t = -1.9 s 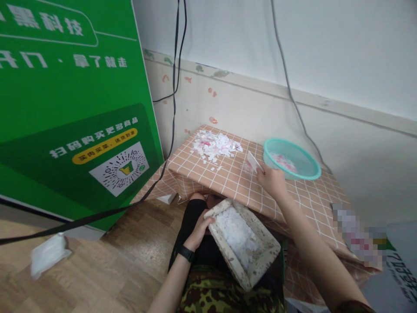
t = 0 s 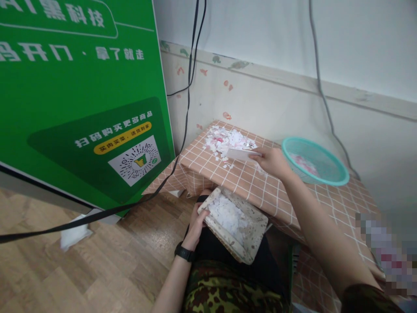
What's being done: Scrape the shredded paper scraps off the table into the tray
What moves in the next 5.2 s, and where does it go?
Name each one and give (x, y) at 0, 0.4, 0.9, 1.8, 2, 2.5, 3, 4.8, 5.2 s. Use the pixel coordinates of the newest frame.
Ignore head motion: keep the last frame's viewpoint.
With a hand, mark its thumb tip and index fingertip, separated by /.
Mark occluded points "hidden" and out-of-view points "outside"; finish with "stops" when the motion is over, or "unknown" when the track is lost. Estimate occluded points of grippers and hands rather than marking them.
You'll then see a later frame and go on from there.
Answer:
speckled rectangular tray: (233, 224) (233, 224) (234, 224) (233, 224) (233, 224) (234, 224) (233, 224) (221, 211) (221, 211)
white scraper card: (240, 155) (241, 154) (243, 156) (241, 154) (242, 159) (244, 159) (239, 161) (241, 188) (238, 174)
left hand: (208, 211)/(207, 206) (208, 210)/(207, 206) (208, 210)/(207, 206) (209, 210)/(207, 206) (209, 210)/(207, 206) (208, 211)/(207, 207) (209, 210)/(207, 206) (197, 203)/(194, 198) (197, 203)/(194, 200)
right hand: (253, 156)/(249, 156) (252, 154)/(247, 154) (255, 153)/(250, 153) (253, 155)/(249, 154) (252, 158)/(250, 158) (252, 159)/(252, 160) (247, 161)/(248, 162) (256, 193)/(247, 190) (249, 178)/(241, 175)

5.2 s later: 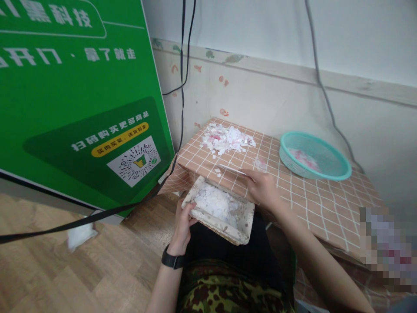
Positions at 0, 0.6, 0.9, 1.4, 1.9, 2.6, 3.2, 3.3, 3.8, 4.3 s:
speckled rectangular tray: (219, 210) (220, 211) (225, 217) (237, 227) (240, 228) (236, 224) (231, 226) (230, 225) (218, 219) (211, 211)
white scraper card: (235, 172) (244, 167) (240, 145) (224, 144) (230, 147) (234, 161) (258, 168) (264, 168) (246, 159) (238, 155)
left hand: (194, 202)/(192, 199) (195, 205)/(193, 200) (199, 212)/(198, 206) (206, 219)/(205, 208) (207, 217)/(208, 208) (207, 212)/(207, 204) (204, 214)/(203, 204) (203, 214)/(202, 203) (192, 213)/(191, 201) (188, 200)/(188, 196)
right hand: (246, 176)/(238, 172) (258, 169)/(253, 168) (252, 143)/(247, 146) (234, 140)/(232, 143) (242, 143)/(239, 148) (240, 160)/(241, 168) (265, 168)/(261, 174) (271, 168)/(266, 174) (251, 161)/(250, 167) (244, 159)/(241, 162)

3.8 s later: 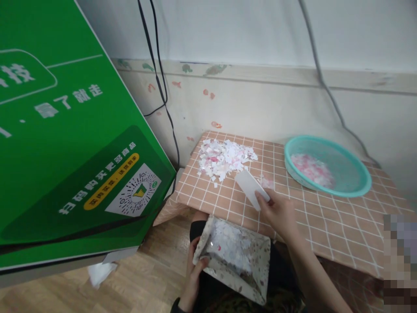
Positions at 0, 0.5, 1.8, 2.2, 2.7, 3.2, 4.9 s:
speckled rectangular tray: (233, 256) (224, 244) (235, 252) (236, 247) (230, 240) (234, 239) (235, 240)
white scraper card: (251, 189) (242, 183) (239, 174) (239, 174) (235, 179) (227, 181) (242, 195)
pile of shredded paper scraps: (225, 157) (225, 157) (225, 158) (225, 158) (225, 161) (226, 162) (225, 166)
left hand: (204, 257)/(200, 238) (198, 239)/(197, 229) (208, 239)/(207, 228) (209, 237)/(208, 226) (205, 235)/(203, 226) (210, 232)/(210, 225) (210, 235)/(210, 225)
right hand: (258, 194)/(257, 197) (249, 189)/(246, 190) (249, 176)/(251, 183) (249, 181)/(248, 183) (247, 186)/(243, 183) (237, 183)/(239, 187) (252, 202)/(257, 203)

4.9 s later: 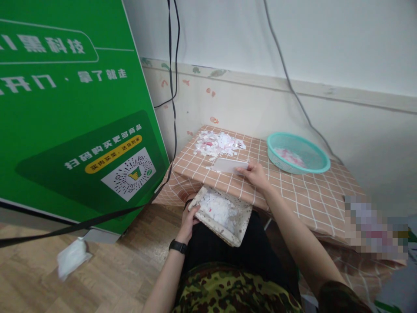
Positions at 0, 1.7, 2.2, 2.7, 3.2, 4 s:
speckled rectangular tray: (220, 214) (212, 212) (213, 212) (208, 210) (207, 209) (204, 208)
white scraper card: (229, 166) hidden (232, 185) hidden hidden (221, 175)
left hand: (198, 206)/(198, 202) (188, 201)/(189, 202) (188, 201)/(188, 200) (184, 200)/(185, 200) stops

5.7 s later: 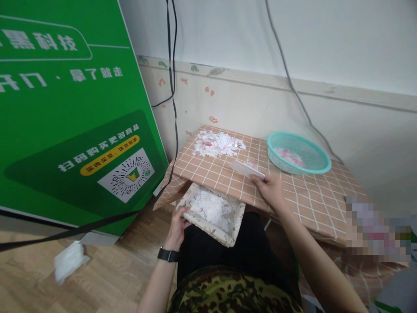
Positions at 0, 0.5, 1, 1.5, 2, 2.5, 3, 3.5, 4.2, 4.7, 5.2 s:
speckled rectangular tray: (210, 213) (237, 236) stops
white scraper card: (246, 170) (259, 159) (239, 142) (243, 147) (246, 160) (236, 168) (240, 167) (242, 168) (241, 172) (231, 162) (242, 159)
left hand: (189, 207)/(188, 204) (210, 218)/(209, 211) stops
right hand: (253, 176)/(253, 181) (264, 164)/(264, 167) (244, 145)/(246, 149) (249, 151)/(252, 157) (251, 164)/(251, 168) (243, 170)/(249, 180) (246, 171)/(256, 181) (249, 171)/(260, 181) (246, 175)/(253, 184) (238, 165)/(246, 176) (250, 161)/(258, 169)

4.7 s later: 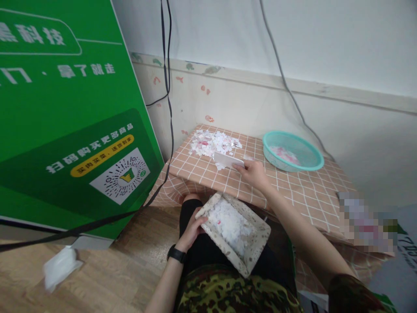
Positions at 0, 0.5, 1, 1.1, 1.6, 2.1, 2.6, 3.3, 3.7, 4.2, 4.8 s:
white scraper card: (228, 161) (239, 158) (237, 160) (237, 160) (233, 160) (233, 165) (240, 157) (247, 160) (245, 162) (248, 167) (249, 170)
right hand: (234, 164)/(243, 174) (247, 160)/(255, 168) (245, 161)/(252, 168) (243, 161)/(250, 168) (239, 161)/(247, 170) (239, 167)/(245, 173) (245, 159)/(253, 168) (252, 161)/(254, 167) (249, 164)/(255, 172) (253, 169)/(258, 176) (254, 173)/(261, 180)

